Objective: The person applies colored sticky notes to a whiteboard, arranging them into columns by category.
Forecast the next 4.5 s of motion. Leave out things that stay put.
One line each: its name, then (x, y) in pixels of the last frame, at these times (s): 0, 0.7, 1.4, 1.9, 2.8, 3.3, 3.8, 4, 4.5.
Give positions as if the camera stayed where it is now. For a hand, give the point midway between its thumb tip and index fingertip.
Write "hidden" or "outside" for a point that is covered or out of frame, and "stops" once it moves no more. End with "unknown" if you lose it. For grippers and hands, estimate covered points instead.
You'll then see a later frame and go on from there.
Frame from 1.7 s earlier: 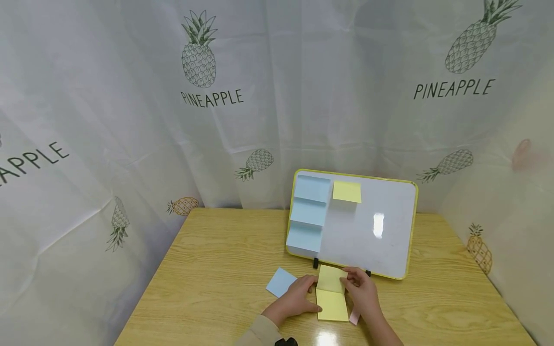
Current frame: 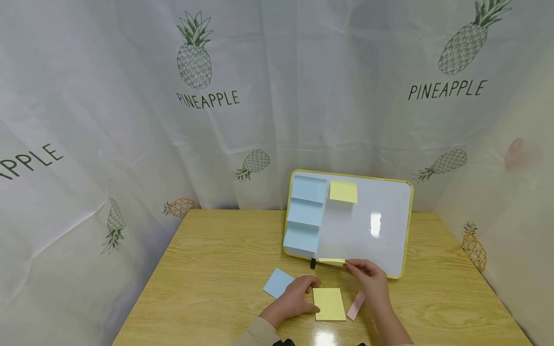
yellow square sticky note: (332, 260) (339, 235) (342, 220) (341, 219) (340, 219) (341, 220) stops
left hand: (324, 301) (325, 246) (330, 219) (333, 217) (333, 214) (335, 214) (339, 219) (342, 220) (347, 221)
right hand: (351, 267) (351, 244) (354, 227) (353, 226) (351, 225) (354, 229) (360, 251) (361, 262) (364, 282)

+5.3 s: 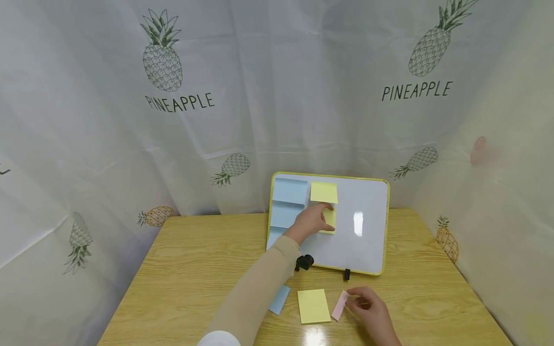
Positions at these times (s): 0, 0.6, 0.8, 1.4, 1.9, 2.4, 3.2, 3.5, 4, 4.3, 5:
yellow square sticky note: (313, 306) (313, 306) (313, 306) (313, 306) (313, 306) (313, 306) (313, 302) (313, 298) (314, 292) (314, 289) (316, 286)
left hand: (337, 222) (341, 243) (337, 257) (317, 289) (308, 303) (308, 310) (309, 308) (309, 307) stops
right hand: (350, 302) (346, 307) (343, 310) (329, 315) (318, 324) (317, 322) (321, 311) (324, 309) (326, 298) (327, 293) (331, 288)

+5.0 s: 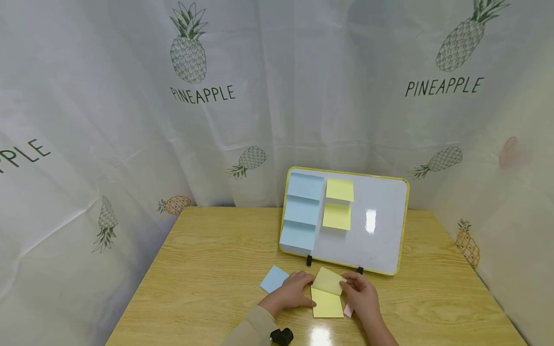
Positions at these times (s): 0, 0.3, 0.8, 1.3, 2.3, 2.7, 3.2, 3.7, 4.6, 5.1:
yellow square sticky note: (329, 282) (330, 279) (332, 277) (335, 274) (340, 266) (334, 251) (334, 244) stops
left hand: (319, 298) (320, 299) (319, 298) (321, 302) (321, 293) (316, 257) (323, 242) stops
right hand: (345, 284) (348, 283) (350, 281) (354, 280) (359, 274) (353, 264) (347, 256) stops

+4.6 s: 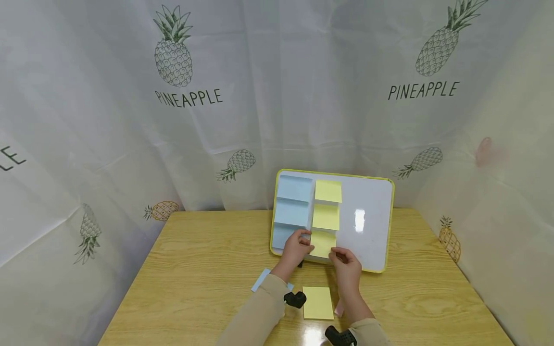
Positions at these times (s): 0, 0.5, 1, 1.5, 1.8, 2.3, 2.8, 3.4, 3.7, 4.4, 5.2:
left hand: (316, 243) (316, 242) (318, 241) (324, 243) (330, 245) (337, 246) (345, 255) (342, 282) (339, 301) (340, 310) (344, 309)
right hand: (334, 254) (334, 254) (333, 265) (342, 291) (348, 304) (353, 314) (353, 313) (355, 310) (351, 309) (346, 307) (348, 303)

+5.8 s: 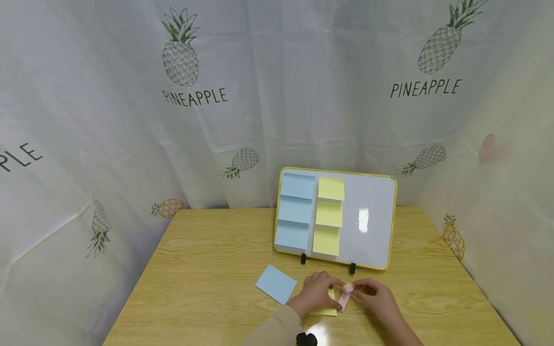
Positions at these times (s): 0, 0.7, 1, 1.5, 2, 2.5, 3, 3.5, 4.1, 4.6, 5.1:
narrow pink sticky note: (348, 288) (353, 279) (354, 277) (356, 274) (357, 271) (359, 266) (363, 251) (358, 229) (359, 209) (359, 198) (355, 193)
left hand: (349, 304) (350, 304) (350, 303) (349, 302) (350, 302) (349, 302) (348, 294) (344, 255) (347, 208) (346, 190) (349, 189)
right hand: (356, 293) (359, 283) (360, 279) (362, 274) (364, 270) (366, 266) (370, 249) (368, 232) (366, 215) (364, 203) (360, 198)

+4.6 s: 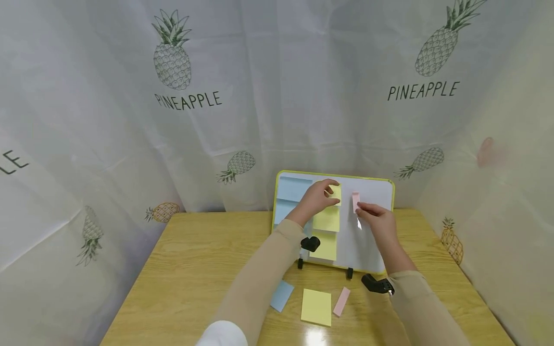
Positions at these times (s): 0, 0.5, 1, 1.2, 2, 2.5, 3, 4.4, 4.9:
left hand: (343, 194) (346, 193) (350, 194) (351, 193) (351, 191) (353, 190) (356, 190) (358, 206) (362, 216)
right hand: (361, 207) (357, 202) (356, 201) (356, 201) (355, 204) (362, 220) (365, 243) (365, 270) (366, 274)

